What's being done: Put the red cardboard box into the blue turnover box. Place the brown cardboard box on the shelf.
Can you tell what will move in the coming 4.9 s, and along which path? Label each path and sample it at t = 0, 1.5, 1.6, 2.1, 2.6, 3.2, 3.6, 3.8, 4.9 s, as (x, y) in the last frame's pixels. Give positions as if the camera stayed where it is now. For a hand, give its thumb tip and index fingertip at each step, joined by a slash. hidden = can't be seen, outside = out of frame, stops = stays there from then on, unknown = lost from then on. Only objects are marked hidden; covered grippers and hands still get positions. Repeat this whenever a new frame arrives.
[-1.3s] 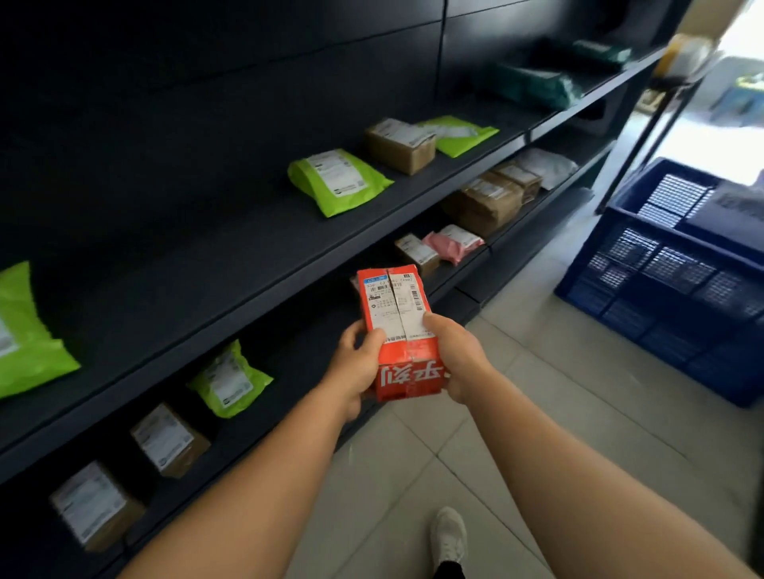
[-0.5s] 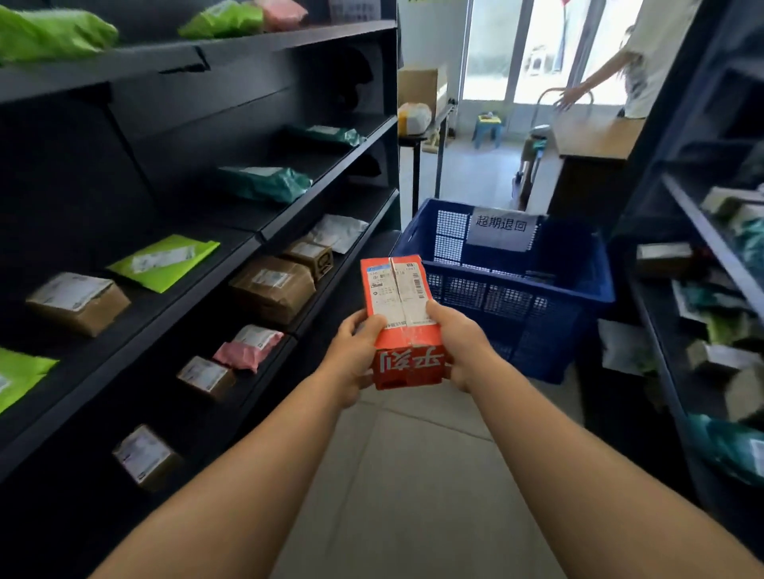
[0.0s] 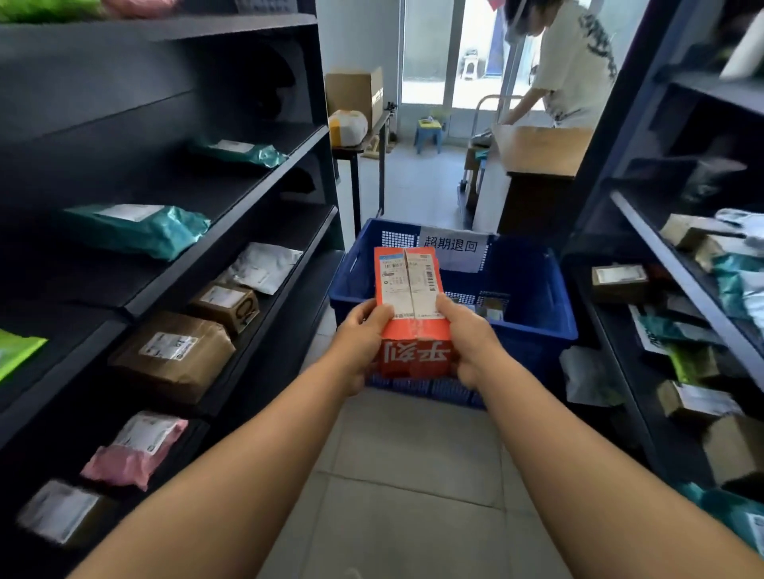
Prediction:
red cardboard box: (412, 310) (414, 290) (413, 309) (405, 358) (408, 359) (402, 358) (402, 358) (402, 358) hidden
left hand: (390, 303)/(383, 297) (407, 257)/(402, 263) (402, 265)/(398, 270) (392, 298)/(391, 302) (393, 297)/(395, 298) (388, 250)/(393, 251) (355, 211)/(364, 211) (325, 206)/(334, 206) outside
right hand: (435, 297)/(425, 303) (422, 274)/(423, 279) (419, 289)/(421, 294) (410, 338)/(414, 343) (415, 334)/(418, 340) (413, 253)/(409, 265) (383, 209)/(374, 221) (357, 201)/(348, 215) (31, 454)/(16, 506)

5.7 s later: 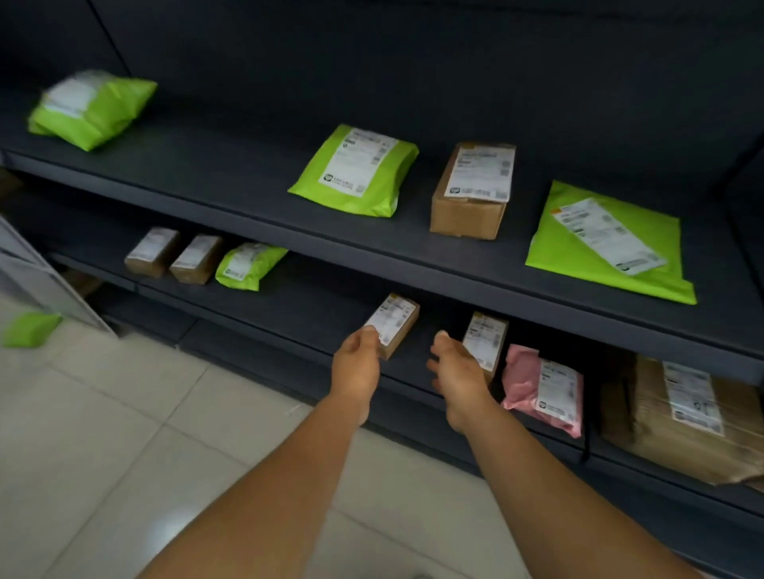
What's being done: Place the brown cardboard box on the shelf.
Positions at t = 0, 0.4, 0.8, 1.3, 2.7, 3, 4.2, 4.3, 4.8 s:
small brown cardboard box: (392, 325) (392, 325) (392, 325) (396, 325) (401, 325) (407, 332) stops
left hand: (372, 328)/(379, 328) (363, 331)/(358, 321) (359, 324)/(357, 316) (373, 325)/(380, 314) (383, 323)/(386, 313) (401, 320)/(396, 302) (460, 358)/(464, 337) (458, 359)/(461, 337) (458, 349)/(457, 330)
right hand: (440, 332)/(436, 338) (409, 336)/(423, 332) (397, 331)/(418, 324) (402, 329)/(418, 312) (411, 329)/(419, 318) (433, 326)/(449, 312) (493, 359)/(505, 345) stops

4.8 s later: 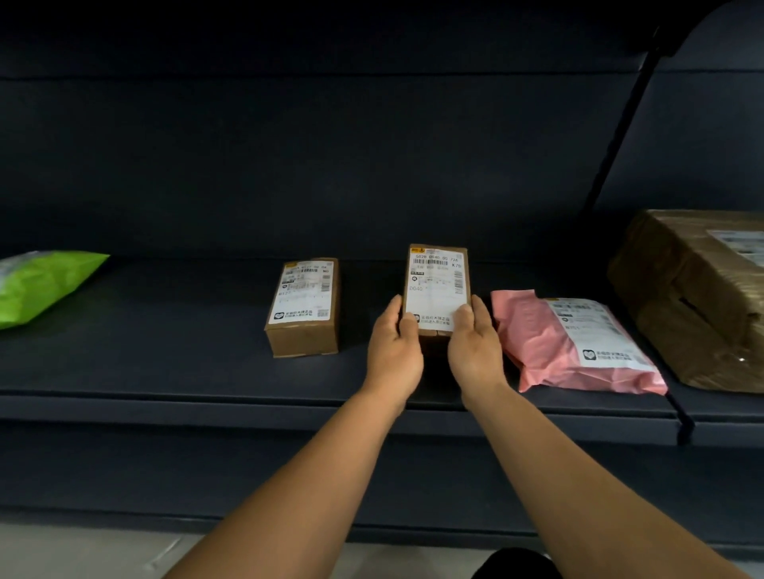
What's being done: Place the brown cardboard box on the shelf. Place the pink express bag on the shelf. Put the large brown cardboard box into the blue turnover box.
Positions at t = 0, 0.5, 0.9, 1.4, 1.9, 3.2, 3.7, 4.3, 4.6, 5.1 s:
small brown cardboard box: (437, 290) (437, 307) stops
pink express bag: (575, 344) (575, 344) (575, 344) (560, 338) (567, 317) (569, 327) (537, 325) stops
large brown cardboard box: (702, 296) (702, 296) (702, 296) (702, 296) (702, 296) (702, 296) (702, 296) outside outside outside
left hand: (411, 311)/(400, 289) (459, 270)/(430, 239) (556, 292)/(528, 266) (552, 329)/(512, 298) (554, 322)/(523, 277) (551, 308)/(514, 262) (655, 279)/(614, 242) outside/(684, 233) (745, 257)/(707, 256) outside/(762, 246)
right hand: (465, 306)/(475, 291) (516, 267)/(527, 248) (619, 273)/(623, 255) (621, 330)/(636, 324) (635, 323)/(643, 307) (635, 312)/(640, 292) (760, 267)/outside outside outside outside

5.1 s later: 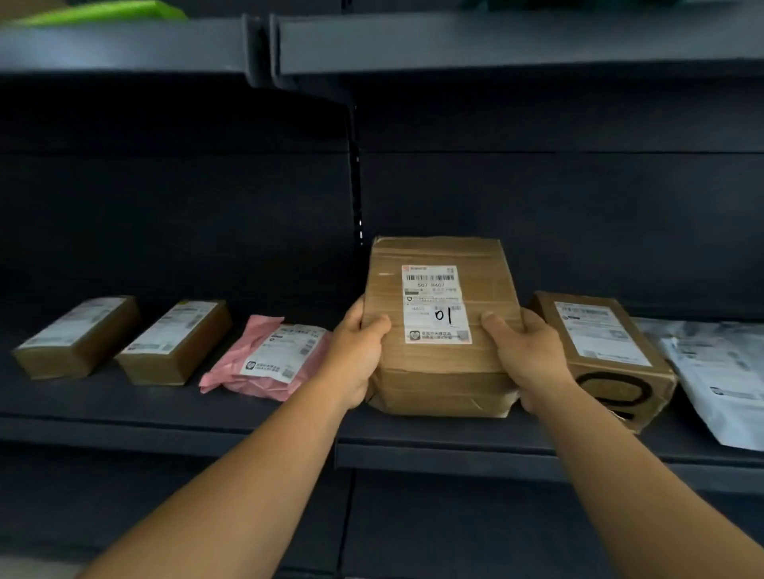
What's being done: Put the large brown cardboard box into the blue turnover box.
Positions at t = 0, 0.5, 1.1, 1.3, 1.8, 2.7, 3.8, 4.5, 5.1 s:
large brown cardboard box: (441, 322) (446, 298) (460, 294) (492, 269) (742, 328) hidden hidden hidden hidden
left hand: (390, 313)/(390, 287) (385, 320)/(387, 280) (401, 280)/(396, 259) (430, 241)/(431, 225) (634, 244)/(664, 238) unknown
right hand: (487, 305)/(497, 308) (491, 309)/(501, 291) (520, 283)/(521, 285) (569, 256)/(563, 271) outside unknown

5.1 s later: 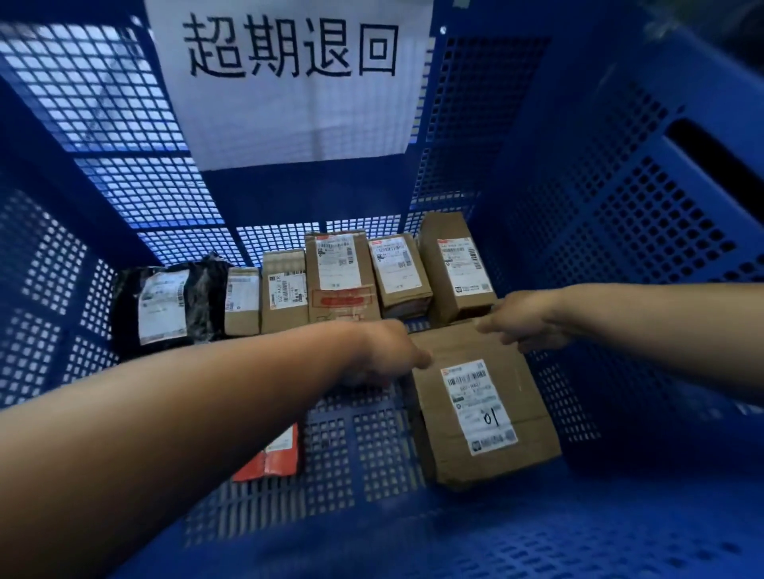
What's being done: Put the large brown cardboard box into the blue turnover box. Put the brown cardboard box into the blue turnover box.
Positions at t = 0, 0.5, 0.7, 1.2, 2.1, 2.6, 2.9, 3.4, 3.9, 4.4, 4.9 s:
left hand: (437, 352)/(412, 348) (346, 206)/(343, 232) (189, 127)/(208, 193) unknown
right hand: (468, 324)/(488, 315) (394, 177)/(391, 217) (283, 54)/(252, 129) unknown

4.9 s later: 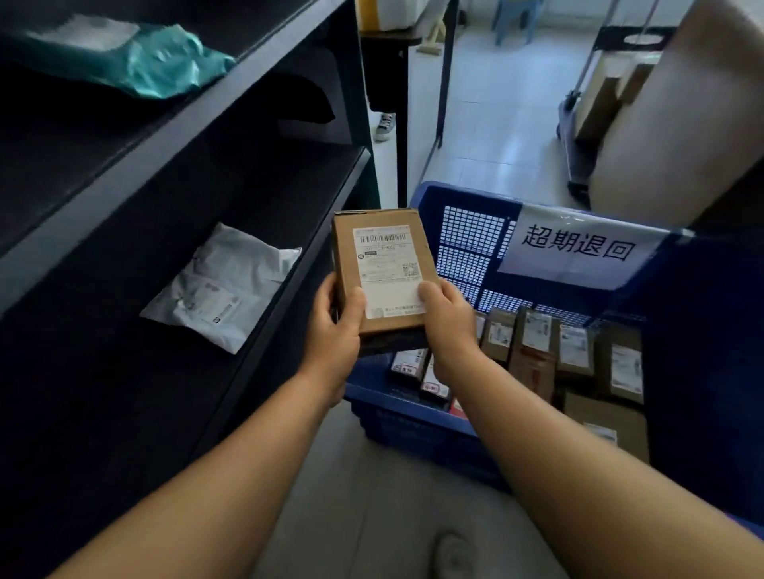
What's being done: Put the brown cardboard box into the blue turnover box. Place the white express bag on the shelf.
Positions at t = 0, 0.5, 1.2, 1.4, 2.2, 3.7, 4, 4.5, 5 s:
brown cardboard box with black number print: (386, 275) (519, 307) (522, 410) (518, 419) (531, 398) hidden hidden hidden hidden
white express bag: (224, 286) (224, 286) (224, 286) (224, 286) (224, 286) (224, 286) (224, 286) (224, 286) (191, 288)
left hand: (360, 287)/(347, 267) (497, 325)/(476, 292) (504, 408)/(492, 385) (506, 418)/(488, 397) (523, 335)/(510, 334) (180, 292)/(196, 292) (167, 313)/(177, 321) (168, 321)/(155, 335) (181, 333)/(188, 334)
right hand: (422, 288)/(410, 281) (533, 314)/(534, 312) (532, 415)/(531, 419) (532, 420)/(529, 425) (551, 334)/(538, 348) (252, 224)/(253, 257) (221, 255)/(237, 250) (226, 269)/(242, 239) (230, 277)/(256, 254)

